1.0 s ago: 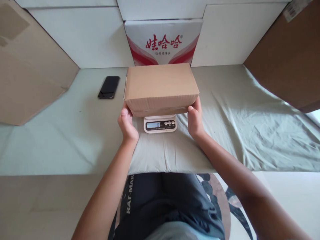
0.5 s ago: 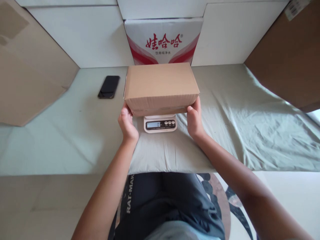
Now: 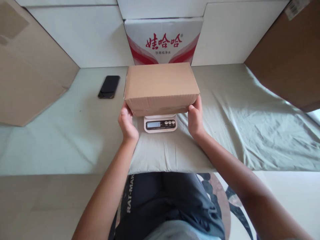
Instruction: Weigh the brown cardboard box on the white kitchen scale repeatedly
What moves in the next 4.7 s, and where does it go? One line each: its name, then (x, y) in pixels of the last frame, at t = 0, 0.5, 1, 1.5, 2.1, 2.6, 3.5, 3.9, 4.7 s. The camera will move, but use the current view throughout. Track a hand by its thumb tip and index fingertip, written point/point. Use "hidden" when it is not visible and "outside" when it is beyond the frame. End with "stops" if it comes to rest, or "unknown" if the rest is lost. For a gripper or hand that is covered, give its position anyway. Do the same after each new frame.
brown cardboard box: (162, 89) (161, 90) (161, 61) (158, 72) (159, 73) (157, 72) (160, 88) stops
left hand: (120, 109)/(130, 96) (121, 109)/(132, 97) (113, 66)/(133, 69) (123, 78)/(135, 76) (125, 79)/(138, 78) (125, 78)/(138, 79) (118, 113)/(131, 99) (113, 112)/(123, 96) (116, 108)/(128, 97)
right hand: (188, 107)/(189, 88) (186, 107)/(185, 89) (191, 74)/(189, 57) (177, 76)/(177, 70) (179, 77)/(179, 71) (175, 78)/(174, 71) (186, 108)/(186, 89) (191, 102)/(188, 88) (192, 101)/(189, 88)

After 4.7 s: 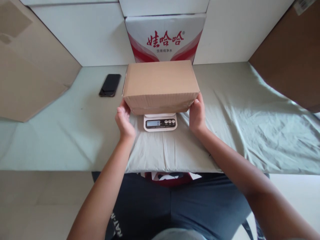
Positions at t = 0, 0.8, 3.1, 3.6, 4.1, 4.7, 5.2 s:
brown cardboard box: (161, 87) (161, 88) (158, 71) (157, 71) (158, 55) (162, 83) (163, 87)
left hand: (115, 106)/(129, 95) (118, 103)/(129, 103) (126, 77)/(137, 77) (130, 75)/(138, 76) (117, 68)/(134, 71) (123, 106)/(136, 97) (124, 106)/(131, 96)
right hand: (193, 100)/(190, 87) (193, 99)/(187, 87) (175, 77)/(176, 70) (174, 79)/(173, 71) (181, 70)/(180, 56) (187, 106)/(187, 86) (188, 106)/(187, 90)

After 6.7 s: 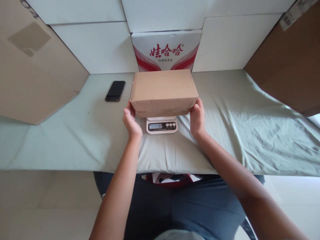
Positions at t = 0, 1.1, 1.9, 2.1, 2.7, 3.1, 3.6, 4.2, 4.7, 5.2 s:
left hand: (122, 107)/(132, 98) (124, 108)/(133, 98) (128, 109)/(138, 101) stops
right hand: (193, 105)/(188, 95) (190, 106)/(186, 94) (187, 108)/(184, 95) stops

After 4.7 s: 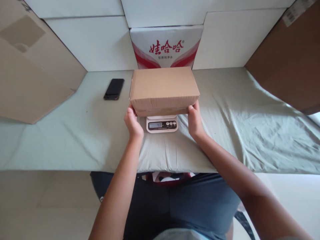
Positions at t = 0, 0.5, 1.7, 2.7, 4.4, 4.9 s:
brown cardboard box: (165, 91) (165, 92) (165, 92) (164, 92) (159, 77) (160, 77)
right hand: (188, 106)/(185, 92) (188, 106)/(185, 92) (182, 107)/(186, 95) (175, 110)/(183, 99) (173, 82)/(177, 77) (166, 124)/(175, 95)

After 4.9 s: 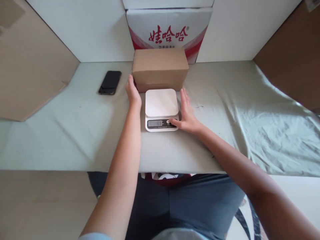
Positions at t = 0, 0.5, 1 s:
right hand: (166, 123)/(176, 90) (167, 122)/(172, 91) (178, 78)/(179, 69)

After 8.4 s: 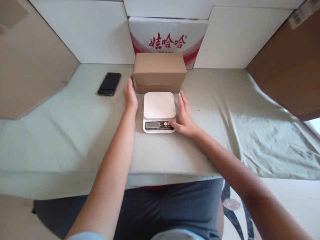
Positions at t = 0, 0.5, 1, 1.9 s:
right hand: (165, 124)/(174, 95) (166, 120)/(175, 94) (179, 81)/(180, 75) (176, 86)/(177, 78)

